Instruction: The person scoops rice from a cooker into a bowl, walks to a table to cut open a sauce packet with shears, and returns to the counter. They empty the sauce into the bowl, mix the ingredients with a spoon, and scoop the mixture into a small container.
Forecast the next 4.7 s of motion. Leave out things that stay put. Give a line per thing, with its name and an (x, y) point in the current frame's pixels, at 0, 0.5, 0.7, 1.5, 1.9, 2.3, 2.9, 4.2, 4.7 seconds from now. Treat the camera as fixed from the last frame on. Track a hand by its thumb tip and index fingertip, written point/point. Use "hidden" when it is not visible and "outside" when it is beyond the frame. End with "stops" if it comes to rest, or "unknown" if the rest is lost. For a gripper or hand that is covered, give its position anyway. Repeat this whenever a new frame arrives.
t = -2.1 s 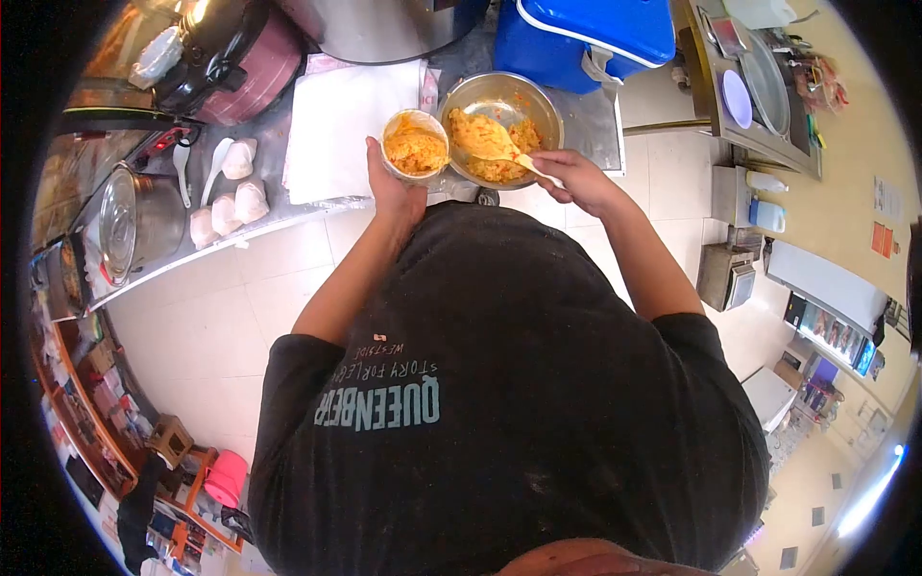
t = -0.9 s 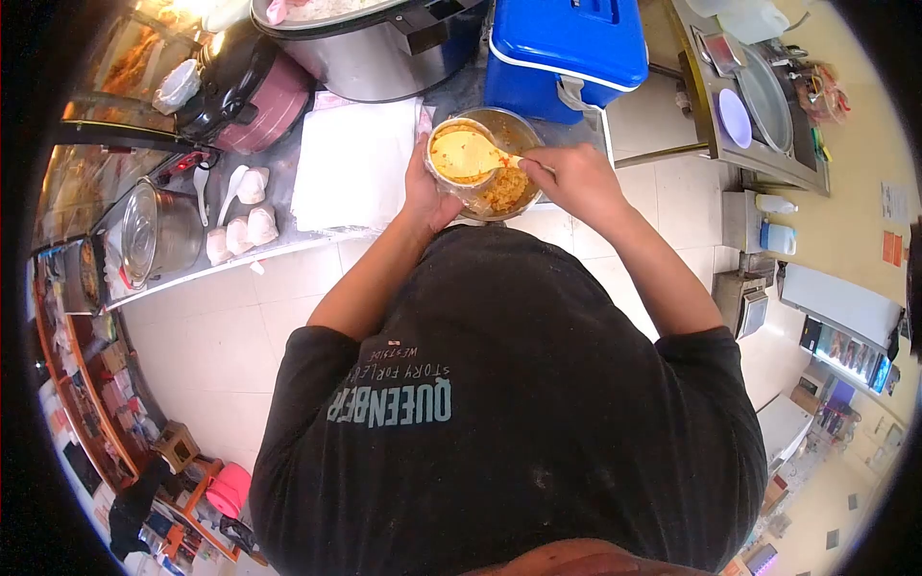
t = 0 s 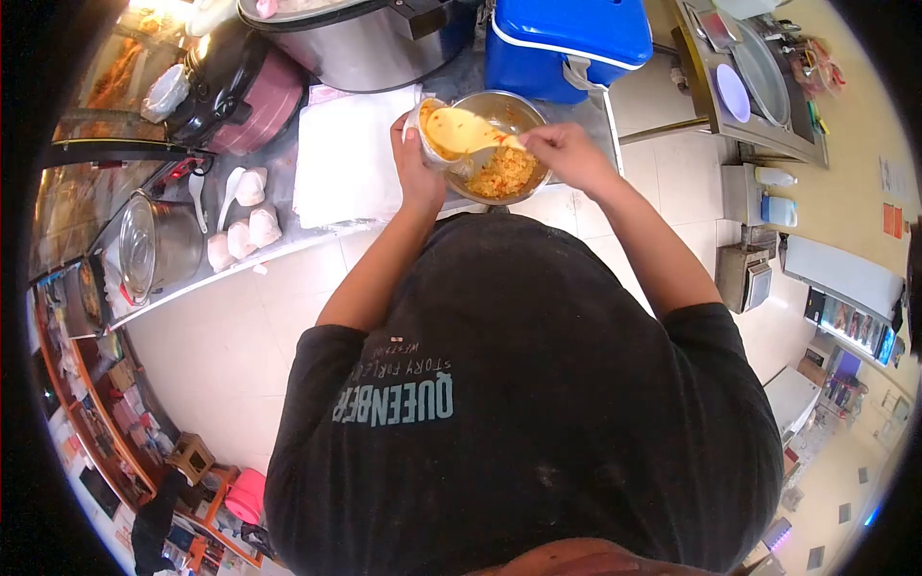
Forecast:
small white plastic container: (439, 134) (402, 142) (393, 161) (410, 175) (413, 176) (414, 175) (414, 176) (438, 118) (421, 133)
pale yellow rice paddle: (470, 132) (509, 122) (493, 125) (469, 177) (462, 178) (471, 160) (461, 170) (463, 123) (437, 127)
left hand: (409, 128)/(418, 113) (366, 145)/(392, 123) (358, 160)/(385, 141) (373, 171)/(407, 154) (374, 172)/(409, 156) (376, 170)/(410, 155) (377, 169)/(412, 154) (382, 111)/(432, 87) (377, 122)/(423, 101)
right hand: (526, 135)/(524, 143) (548, 139)/(539, 142) (541, 147)/(528, 137) (510, 190)/(506, 180) (495, 203)/(496, 199) (505, 173)/(501, 183) (490, 185)/(489, 184) (536, 139)/(534, 159) (499, 131)/(504, 136)

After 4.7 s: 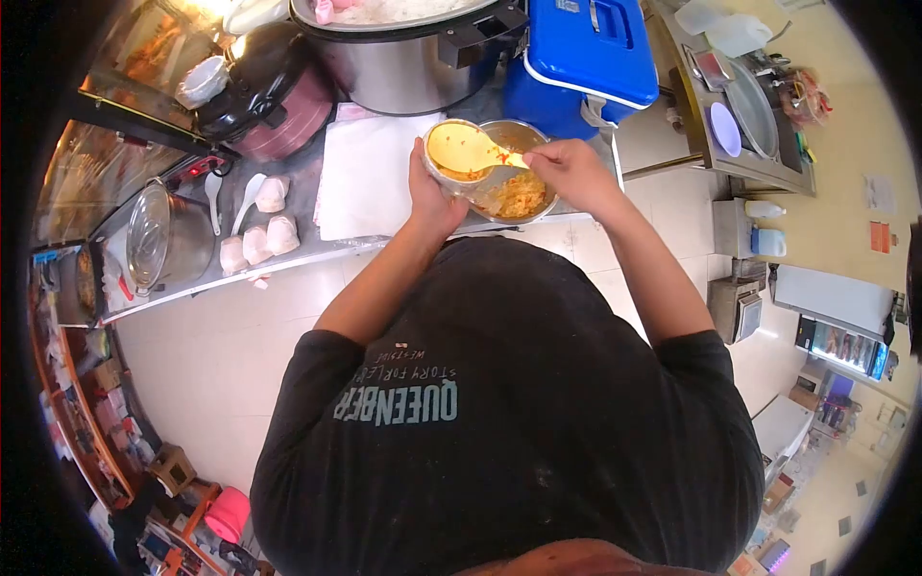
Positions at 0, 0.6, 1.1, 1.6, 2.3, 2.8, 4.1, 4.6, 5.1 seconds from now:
small white plastic container: (458, 154) (374, 161) (350, 156) (423, 212) (490, 220) (499, 215) (521, 213) (509, 203) (564, 178)
pale yellow rice paddle: (475, 150) (540, 164) (552, 176) (534, 150) (548, 198) (554, 162) (563, 207) (573, 194) (602, 173)
left hand: (419, 139)/(462, 126) (387, 170)/(371, 145) (369, 147)/(356, 132) (383, 196)/(425, 187) (452, 217)/(480, 197) (463, 212)/(487, 191) (485, 206)/(511, 190) (475, 201)/(494, 181) (532, 159)/(560, 154)
right hand: (532, 157)/(534, 163) (576, 197)/(554, 201) (583, 203)/(579, 209) (569, 169)/(572, 167) (571, 211)/(565, 205) (596, 179)/(578, 174) (586, 222)/(584, 221) (607, 209)/(595, 206) (640, 203)/(633, 192)

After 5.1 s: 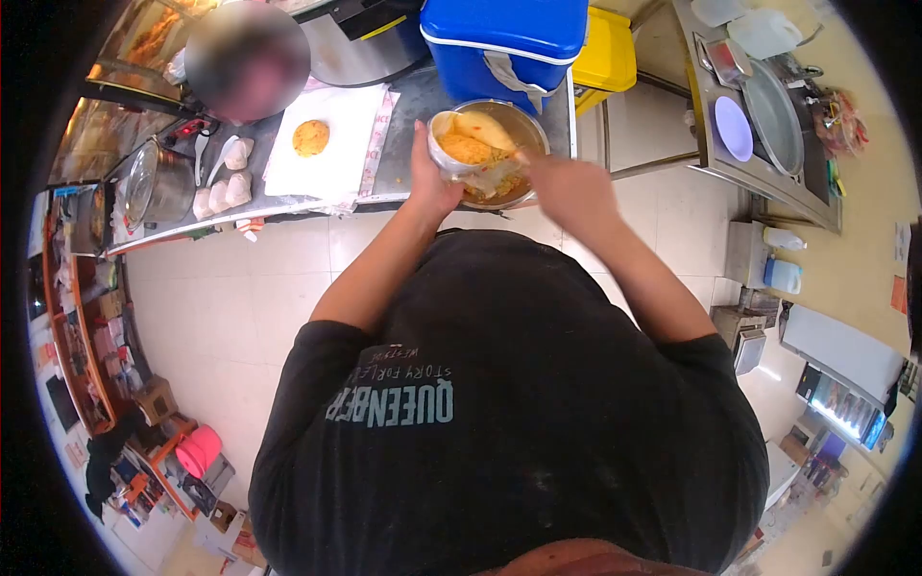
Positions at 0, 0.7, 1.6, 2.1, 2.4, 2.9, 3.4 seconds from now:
small white plastic container: (461, 144) (402, 180) (401, 175) (402, 166) (404, 164) (418, 170) (418, 168)
pale yellow rice paddle: (490, 135) (478, 170) (484, 177) (478, 159) (505, 155) (479, 176) (442, 158)
left hand: (418, 123)/(462, 119) (360, 178)/(391, 158) (361, 167)/(396, 154) (364, 149)/(403, 142) (369, 146)/(407, 144) (383, 147)/(423, 148) (384, 146)/(422, 146)
right hand: (538, 173)/(537, 160) (523, 165)/(506, 162) (523, 174)/(512, 166) (505, 184)/(511, 184) (525, 161)/(530, 159) (508, 183)/(513, 185) (457, 181)/(464, 180)

